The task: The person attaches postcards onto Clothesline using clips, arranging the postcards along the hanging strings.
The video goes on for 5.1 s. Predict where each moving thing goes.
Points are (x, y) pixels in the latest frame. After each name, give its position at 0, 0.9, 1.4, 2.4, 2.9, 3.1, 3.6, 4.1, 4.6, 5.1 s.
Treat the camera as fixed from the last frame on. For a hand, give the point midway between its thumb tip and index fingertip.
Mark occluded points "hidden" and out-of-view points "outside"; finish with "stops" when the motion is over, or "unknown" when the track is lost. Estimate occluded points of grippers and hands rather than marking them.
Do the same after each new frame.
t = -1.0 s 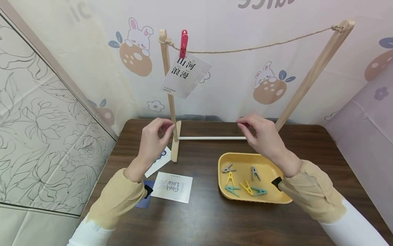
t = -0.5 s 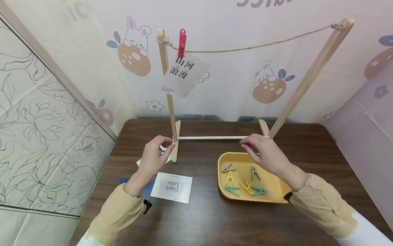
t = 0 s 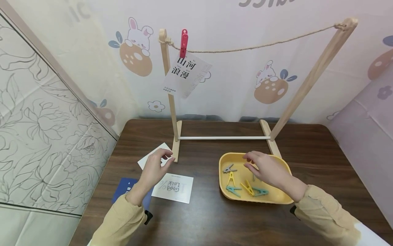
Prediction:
yellow clothespin: (247, 188) (247, 188) (247, 188) hidden hidden hidden (244, 185) (247, 181) (250, 180) (252, 177)
left hand: (179, 158) (177, 177) (178, 180) (178, 182) (178, 182) (178, 182) (177, 180) (177, 181) (178, 177) (176, 174)
right hand: (251, 163) (251, 179) (251, 185) (248, 184) (250, 185) (250, 186) (250, 186) (253, 181) (256, 178) (260, 175)

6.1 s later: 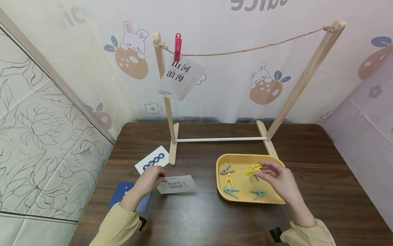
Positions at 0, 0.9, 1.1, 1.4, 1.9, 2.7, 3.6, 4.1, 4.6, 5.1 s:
white Good Luck postcard: (176, 184) (192, 173) (194, 172) (198, 169) (202, 159) (207, 140) (207, 125) (209, 117) (213, 109) (214, 100)
yellow clothespin: (253, 169) (264, 161) (265, 158) (264, 150) (255, 134) (245, 104) (241, 77) (234, 68) (232, 60) (229, 54)
left hand: (173, 181) (183, 175) (186, 174) (189, 172) (194, 162) (199, 142) (201, 127) (203, 119) (205, 111) (206, 102)
right hand: (264, 169) (276, 160) (277, 157) (277, 149) (267, 133) (257, 101) (251, 72) (244, 63) (242, 56) (239, 48)

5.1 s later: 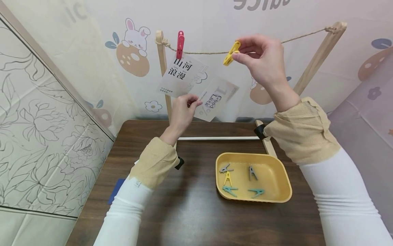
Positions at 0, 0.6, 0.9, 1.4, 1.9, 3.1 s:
white Good Luck postcard: (215, 99) (217, 88) (217, 84) (217, 80) stops
yellow clothespin: (232, 53) (226, 46) (223, 43) (223, 42) (224, 42) (221, 47)
left hand: (207, 100) (208, 91) (208, 88) (209, 84) stops
right hand: (242, 48) (235, 40) (232, 36) (230, 34) (232, 33) (228, 37)

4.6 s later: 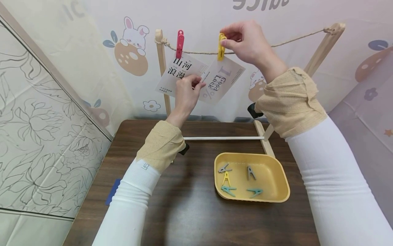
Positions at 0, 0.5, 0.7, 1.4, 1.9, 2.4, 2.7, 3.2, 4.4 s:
left hand: (211, 81) (209, 83) (209, 84) (205, 87) (196, 91) (190, 107) (188, 116) (182, 130) (163, 164)
right hand: (228, 36) (229, 37) (231, 39) (240, 62) (242, 93) (242, 117) (243, 127) (245, 142) (255, 186)

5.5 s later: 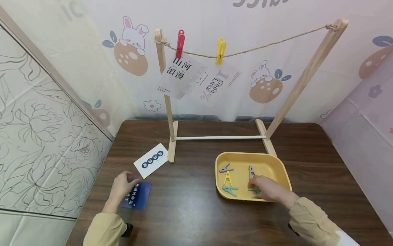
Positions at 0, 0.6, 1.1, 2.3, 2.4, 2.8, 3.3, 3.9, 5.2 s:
dark blue postcard: (134, 195) (133, 194) (132, 194) (142, 195) (142, 195) (145, 191) (148, 186) (146, 177) (158, 166)
teal clothespin: (255, 191) (255, 191) (255, 191) (255, 191) (255, 191) (254, 190) (253, 189) (254, 187) (254, 180)
left hand: (138, 178) (126, 187) (124, 197) (132, 196) (133, 195) (136, 189) (138, 181) (143, 178) (161, 166)
right hand: (258, 196) (258, 195) (258, 195) (257, 195) (257, 195) (256, 195) (255, 193) (255, 191) (259, 184)

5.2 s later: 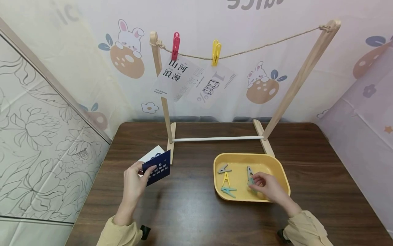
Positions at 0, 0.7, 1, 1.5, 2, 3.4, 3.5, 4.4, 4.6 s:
dark blue postcard: (155, 169) (175, 166) (186, 164) (200, 158) (216, 151) (242, 125) (244, 124) (252, 107) (251, 103)
teal clothespin: (251, 181) (253, 178) (254, 174) (257, 170) (260, 158) (264, 98) (262, 95) (265, 62) (264, 56)
left hand: (158, 168) (178, 164) (189, 162) (201, 157) (218, 150) (247, 120) (248, 119) (256, 99) (256, 95)
right hand: (257, 184) (261, 176) (263, 171) (268, 167) (271, 157) (274, 95) (272, 90) (275, 55) (276, 49)

